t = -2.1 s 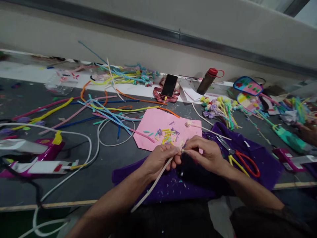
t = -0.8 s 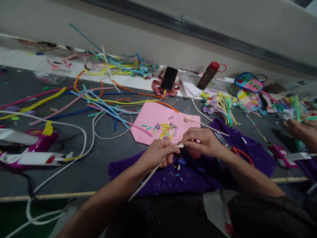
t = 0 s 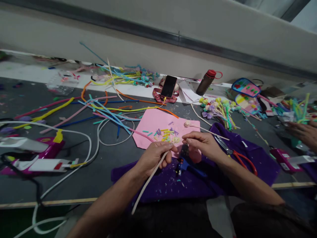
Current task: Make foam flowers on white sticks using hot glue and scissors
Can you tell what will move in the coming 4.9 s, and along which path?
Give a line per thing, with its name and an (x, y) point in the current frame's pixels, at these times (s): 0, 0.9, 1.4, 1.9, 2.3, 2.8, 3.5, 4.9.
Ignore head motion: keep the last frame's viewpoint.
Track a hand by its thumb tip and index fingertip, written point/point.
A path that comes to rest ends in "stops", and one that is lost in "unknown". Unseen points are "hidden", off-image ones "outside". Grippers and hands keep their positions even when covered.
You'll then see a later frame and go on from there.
white stick with foam flower tip: (153, 174) (154, 172) (156, 169) (156, 169) (155, 170) (155, 169) (154, 170) (161, 173)
left hand: (174, 144)/(177, 151) (171, 142)/(173, 147) (171, 141)/(173, 146) (171, 142)/(173, 146) (170, 141)/(173, 145) (171, 141)/(173, 146) (168, 139)/(171, 143) (173, 147)/(174, 152)
right hand: (188, 141)/(183, 138) (180, 138)/(175, 130) (180, 141)/(172, 130) (179, 142)/(171, 130) (179, 142)/(172, 128) (175, 138)/(175, 139) (175, 140)/(172, 136) (192, 168)/(191, 154)

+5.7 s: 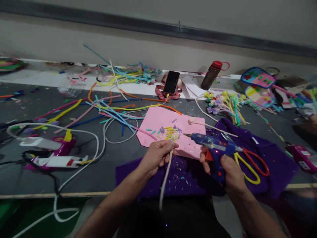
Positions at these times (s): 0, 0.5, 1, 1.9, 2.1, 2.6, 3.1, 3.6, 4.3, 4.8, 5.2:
white stick with foam flower tip: (167, 173) (170, 172) (171, 171) (169, 171) (169, 171) (168, 169) (153, 168) (152, 158) (149, 157) stops
blue hot glue gun: (214, 148) (205, 152) (201, 153) (202, 153) (201, 154) (205, 157) (192, 152) (194, 157) stops
left hand: (175, 143)/(179, 147) (174, 143)/(177, 148) (175, 143)/(177, 147) (175, 144)/(176, 150) (174, 143)/(176, 149) (171, 141)/(174, 146) (163, 135)/(167, 138) (160, 130)/(163, 134) (157, 129)/(160, 132) stops
right hand: (219, 153)/(203, 153) (206, 164)/(195, 167) (203, 165)/(201, 178) (203, 165)/(200, 176) (203, 167)/(197, 174) (205, 170)/(199, 172) (200, 162)/(198, 150) (179, 133)/(177, 134) (179, 126)/(180, 129) (178, 131)/(175, 129) (184, 123)/(184, 125)

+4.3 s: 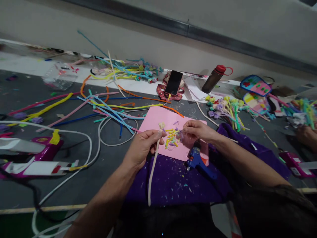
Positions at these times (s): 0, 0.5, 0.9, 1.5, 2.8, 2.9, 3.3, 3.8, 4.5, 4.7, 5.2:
white stick with foam flower tip: (154, 165) (154, 165) (153, 165) (154, 164) (152, 165) (153, 165) (154, 164) (152, 164) (153, 164) (153, 164) (151, 171)
right hand: (183, 129)/(184, 133) (182, 134)/(178, 133) (187, 127)/(186, 128) (184, 129)/(182, 130) (186, 133)/(185, 134) (190, 132)/(188, 132) (181, 137)/(177, 137) (173, 140)/(172, 137) (179, 139)/(175, 140) (177, 138)/(175, 139) (176, 134)/(174, 132)

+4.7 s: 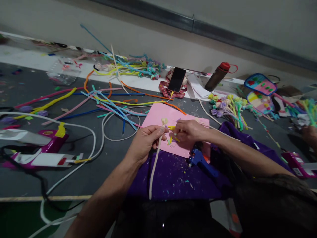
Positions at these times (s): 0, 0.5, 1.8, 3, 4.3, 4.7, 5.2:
white stick with foam flower tip: (156, 159) (154, 165) (154, 162) (154, 168) (158, 165) (160, 167) (165, 170)
left hand: (165, 129)/(168, 132) (166, 129)/(169, 133) (165, 129)/(169, 132) (167, 130)/(170, 134) (166, 130)/(170, 132) (167, 131)/(170, 135) (167, 130)/(168, 139)
right hand: (180, 135)/(177, 136) (179, 131)/(177, 129) (181, 128)/(179, 130) (183, 124)/(182, 121) (178, 124)/(177, 125) (179, 124)/(174, 120) (169, 127)/(170, 128)

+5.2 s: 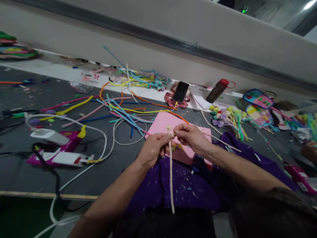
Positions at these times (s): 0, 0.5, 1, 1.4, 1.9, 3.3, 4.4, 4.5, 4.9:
white stick with foam flower tip: (171, 172) (167, 173) (168, 173) (161, 180) (149, 171) (147, 173) (157, 173) (160, 169) (170, 179)
left hand: (174, 135)/(174, 143) (177, 140)/(175, 147) (177, 141)/(175, 148) (178, 143)/(178, 149) (179, 146)/(181, 152) (178, 145)/(180, 152) (178, 142)/(179, 149) (177, 140)/(179, 146) (172, 136)/(180, 138)
right hand: (175, 133)/(176, 134) (179, 140)/(178, 144) (179, 140)/(179, 145) (184, 142)/(183, 144) (189, 138)/(187, 140) (198, 133)/(193, 128) (196, 132)/(188, 128) (193, 135)/(188, 135) (169, 146)/(167, 151)

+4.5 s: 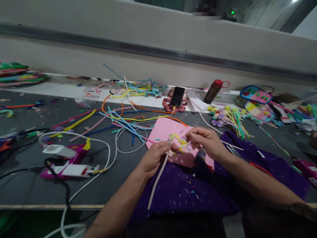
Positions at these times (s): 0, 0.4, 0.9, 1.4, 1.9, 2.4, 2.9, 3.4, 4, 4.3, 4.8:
white stick with foam flower tip: (159, 174) (169, 183) (172, 176) (175, 172) (173, 176) (162, 172) (159, 166) (160, 165) (162, 166) stops
left hand: (173, 144)/(176, 150) (169, 141)/(177, 142) (170, 142)/(174, 144) (170, 142)/(172, 144) (170, 142)/(172, 145) (165, 138)/(167, 139) (161, 136)/(162, 136) (162, 136)/(164, 137) (166, 137)/(167, 139) stops
right hand: (189, 138)/(184, 139) (166, 151)/(166, 156) (167, 152)/(172, 159) (168, 152)/(173, 155) (168, 158)/(172, 165) (203, 163)/(201, 164) (190, 146)/(194, 154) (180, 144)/(174, 142) (182, 132)/(180, 133) (174, 132)/(177, 132) (178, 133)/(177, 135)

